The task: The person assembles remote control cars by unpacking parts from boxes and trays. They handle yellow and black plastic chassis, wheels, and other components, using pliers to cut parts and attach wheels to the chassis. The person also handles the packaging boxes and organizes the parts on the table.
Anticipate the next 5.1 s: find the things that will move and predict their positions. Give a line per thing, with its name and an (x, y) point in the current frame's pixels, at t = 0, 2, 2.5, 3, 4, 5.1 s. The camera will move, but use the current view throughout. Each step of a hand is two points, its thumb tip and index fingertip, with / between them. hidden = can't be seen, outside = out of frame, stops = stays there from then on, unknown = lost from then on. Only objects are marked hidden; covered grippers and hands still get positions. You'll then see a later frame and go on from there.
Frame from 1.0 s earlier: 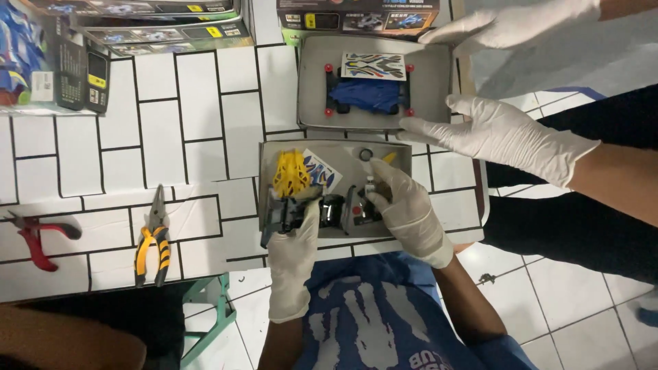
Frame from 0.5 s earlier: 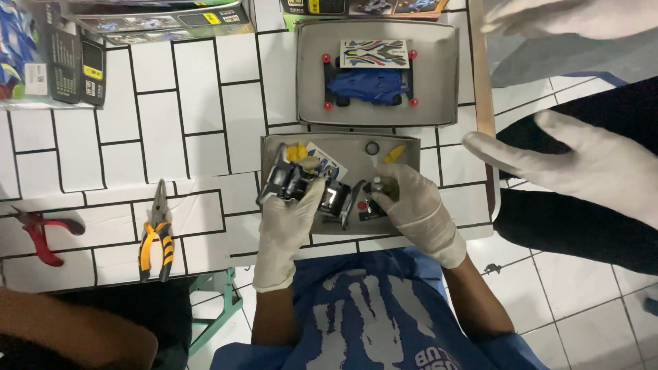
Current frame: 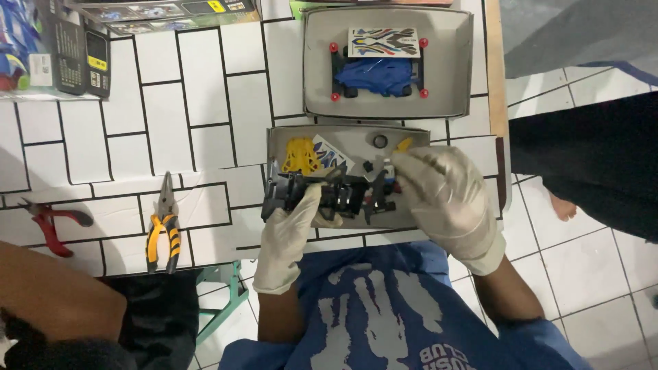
black toy car chassis: (324, 195) (307, 168) (308, 169) (309, 170) (274, 175) (363, 182)
left hand: (279, 209)/(305, 191) (300, 185)/(306, 161) (286, 181)/(308, 164) (289, 181)/(303, 161) (287, 191)/(282, 166) (317, 211)/(326, 188)
right hand: (394, 170)/(393, 161) (354, 182)/(350, 170) (345, 182)/(324, 177) (341, 186)/(338, 180) (402, 177)/(396, 160) (354, 228)/(357, 196)

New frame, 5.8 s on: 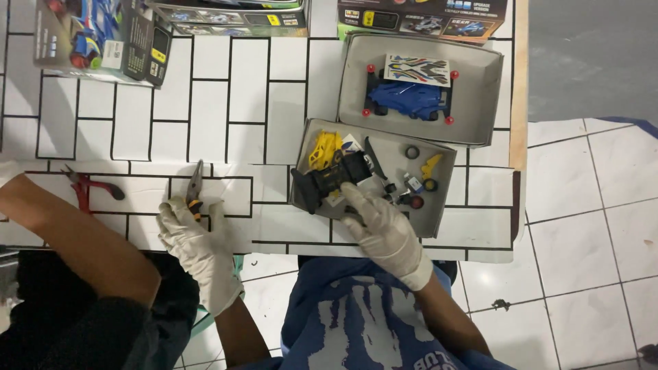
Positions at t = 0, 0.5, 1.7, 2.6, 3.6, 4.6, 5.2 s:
black toy car chassis: (335, 177) (362, 178) stops
yellow and black long-nose pliers: (192, 203) (277, 196) (427, 240) (382, 242) (382, 238) (401, 233) (415, 211)
small silver and blue motor: (413, 184) (413, 184) (375, 158) (371, 203) (382, 189) (406, 180) (421, 192)
left hand: (217, 209)/(174, 196) (288, 205)/(261, 191) (379, 171)/(373, 160) (369, 208)/(364, 190) (390, 197)/(386, 184) (400, 184)/(397, 170) (411, 236)/(417, 213)
right hand: (338, 217)/(339, 187) (383, 228)/(370, 203) (418, 260)/(409, 241) (377, 263)/(378, 248) (377, 263)/(381, 248) (390, 264)/(375, 250) (417, 275)/(392, 234)

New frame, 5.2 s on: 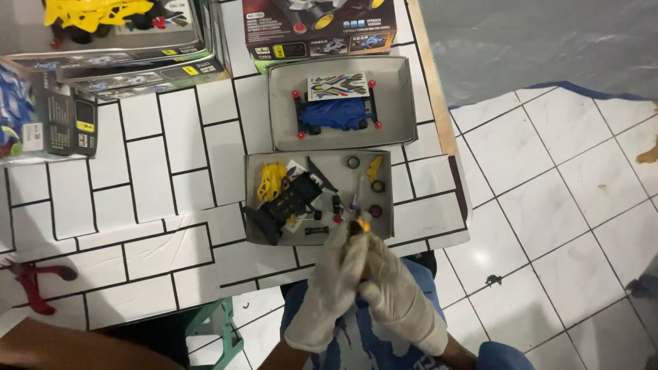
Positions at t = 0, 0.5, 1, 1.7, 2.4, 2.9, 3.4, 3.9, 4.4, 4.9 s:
yellow and black long-nose pliers: (358, 220) (199, 243) (209, 244) stops
gray cardboard tray of car parts: (320, 197) (320, 197) (327, 199) (334, 205) (357, 197) (293, 235) hidden hidden hidden hidden
printed toy car box lid: hidden hidden hidden hidden (363, 192) (364, 181) (361, 163) (344, 204) (336, 205) (337, 210)
small silver and blue motor: (346, 204) (354, 215) (354, 215) (354, 215) (354, 215) (354, 215) (354, 215) hidden hidden hidden
left hand: (362, 244)/(366, 220) (211, 247)/(179, 240) (264, 233)/(244, 219) (279, 223)/(257, 201) (265, 236)/(256, 196) (206, 337)/(202, 288) unknown
right hand: (366, 282)/(346, 246) (406, 213)/(398, 205) (400, 209)/(402, 180) (403, 190)/(403, 177) (446, 170)/(440, 165) (407, 185)/(404, 179) (431, 187)/(439, 158) (420, 205)/(411, 196) (389, 210)/(408, 169) (393, 204)/(409, 176)

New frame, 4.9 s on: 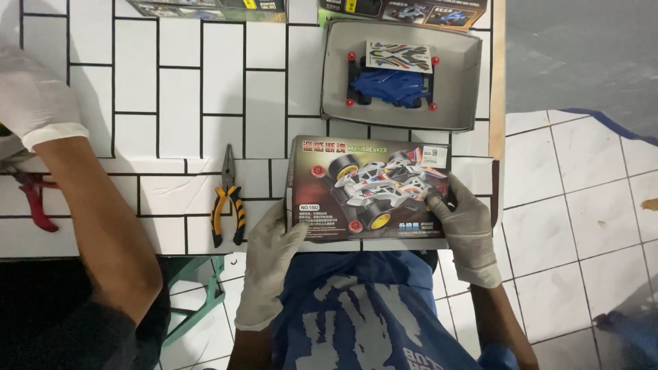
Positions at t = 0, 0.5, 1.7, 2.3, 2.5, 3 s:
printed toy car box lid: (369, 189) (370, 190) (374, 209) (376, 211) (373, 213) (381, 217)
left hand: (312, 224)/(296, 200) (304, 230)/(282, 203) (283, 167)/(308, 158) (310, 173)/(308, 158) (299, 168)/(309, 155) (294, 184)/(318, 154)
right hand: (426, 195)/(447, 170) (419, 196)/(434, 181) (439, 176)/(431, 187) (443, 173)/(433, 184) (433, 172)/(426, 187) (435, 171)/(428, 185)

